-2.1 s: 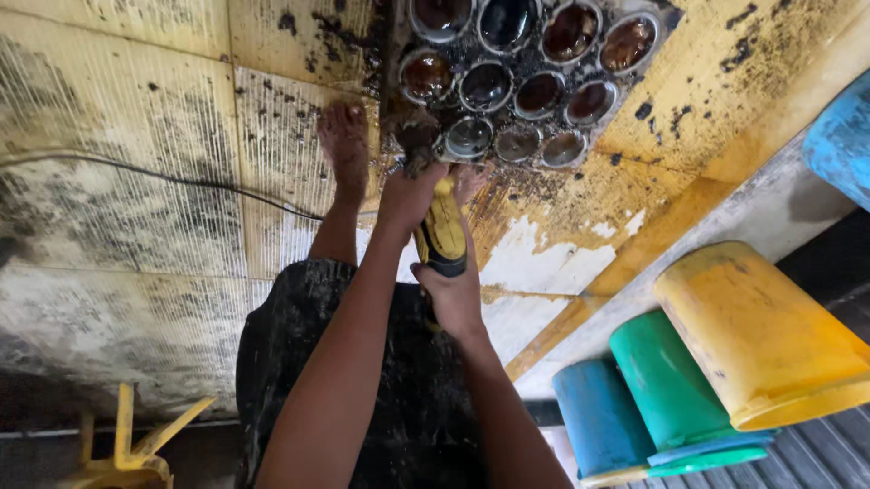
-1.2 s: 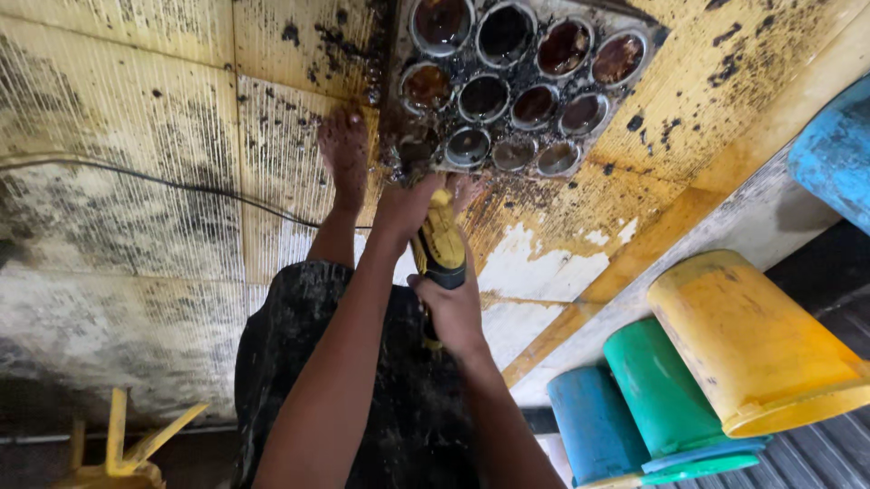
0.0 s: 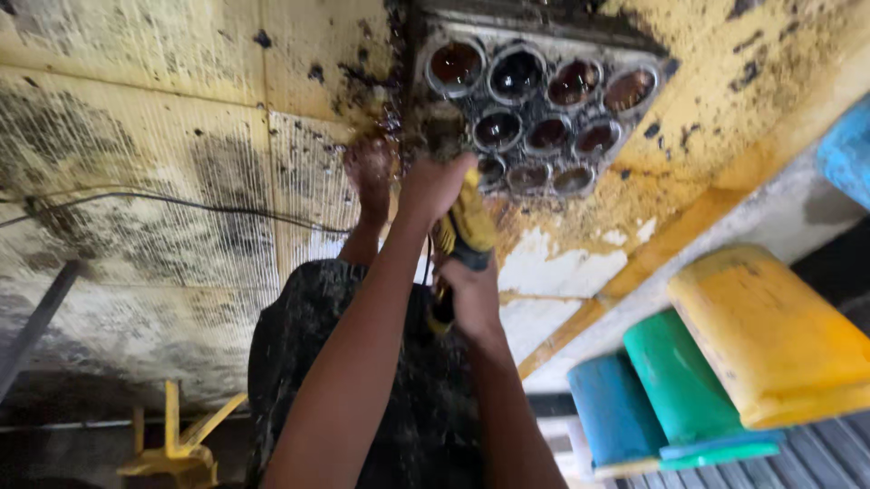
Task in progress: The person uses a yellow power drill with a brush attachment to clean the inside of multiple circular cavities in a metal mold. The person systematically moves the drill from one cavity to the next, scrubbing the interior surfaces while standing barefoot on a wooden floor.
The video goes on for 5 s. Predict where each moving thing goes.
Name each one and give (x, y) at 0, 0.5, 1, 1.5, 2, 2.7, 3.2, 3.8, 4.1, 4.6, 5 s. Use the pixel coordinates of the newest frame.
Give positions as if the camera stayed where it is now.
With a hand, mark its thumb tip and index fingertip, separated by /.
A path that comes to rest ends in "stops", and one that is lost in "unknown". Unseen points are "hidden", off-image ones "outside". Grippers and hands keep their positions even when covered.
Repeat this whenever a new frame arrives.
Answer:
yellow power drill with brush attachment: (465, 220) (470, 223) (467, 231) (459, 218) (493, 244) (478, 222) (469, 224) (534, 229) (533, 229) (520, 236) (543, 261)
left hand: (473, 168)/(461, 181) (476, 164)/(472, 181) (477, 180)/(467, 197) (470, 163)/(464, 182) (500, 184)/(494, 199) (482, 171)/(466, 183) (476, 169)/(465, 191) (533, 184)/(511, 196) (536, 170)/(521, 183) (522, 172)/(511, 175) (548, 191)/(529, 194)
right hand: (436, 261)/(443, 250) (444, 267)/(477, 222) (432, 272)/(458, 238) (436, 268)/(472, 219) (463, 287)/(481, 246) (452, 276)/(473, 231) (441, 274)/(475, 217) (504, 278)/(511, 264) (501, 265)/(518, 241) (502, 277)/(525, 228) (528, 306)/(551, 260)

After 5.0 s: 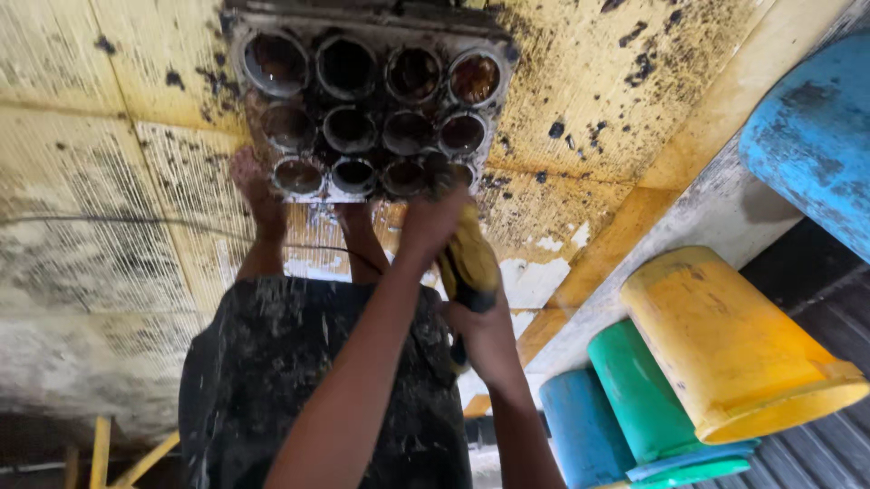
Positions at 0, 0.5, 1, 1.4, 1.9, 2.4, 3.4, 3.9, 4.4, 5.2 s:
yellow power drill with brush attachment: (466, 258) (489, 228) (483, 231) (488, 228) (492, 199) (511, 178) (517, 205) (524, 205) (459, 201) (479, 196)
left hand: (467, 185)/(454, 189) (489, 173)/(477, 182) (486, 174)/(476, 190) (486, 179)/(475, 191) (500, 128)/(485, 131) (511, 119)/(486, 144) (531, 145)/(507, 167) (528, 143)/(506, 176) (466, 134)/(462, 164) (493, 126)/(467, 156)
right hand: (448, 305)/(473, 257) (461, 268)/(466, 259) (465, 277)/(471, 259) (462, 275)/(477, 251) (470, 247)/(487, 214) (490, 232)/(492, 227) (503, 251)/(495, 250) (507, 252)/(504, 245) (440, 248)/(456, 214) (456, 233)/(453, 234)

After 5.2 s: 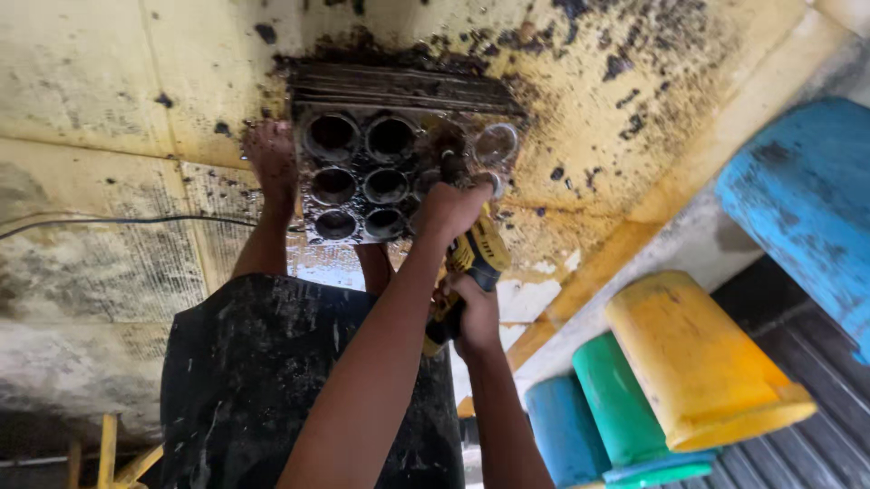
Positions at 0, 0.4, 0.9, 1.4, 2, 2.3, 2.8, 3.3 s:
yellow power drill with brush attachment: (476, 246) (481, 240) (481, 235) (483, 240) (467, 237) (427, 255) (436, 247) (438, 234)
left hand: (489, 187)/(465, 207) (483, 176)/(457, 201) (487, 178)/(467, 206) (481, 185)/(467, 211) (472, 184)/(451, 201) (418, 191)/(413, 207) (437, 183)/(434, 206) (431, 173)/(427, 194)
right hand: (455, 279)/(453, 279) (463, 285)/(457, 278) (466, 274)/(459, 281) (467, 288)/(464, 283) (446, 285)/(449, 275) (411, 303)/(460, 240) (410, 289)/(427, 263) (420, 286)/(437, 253)

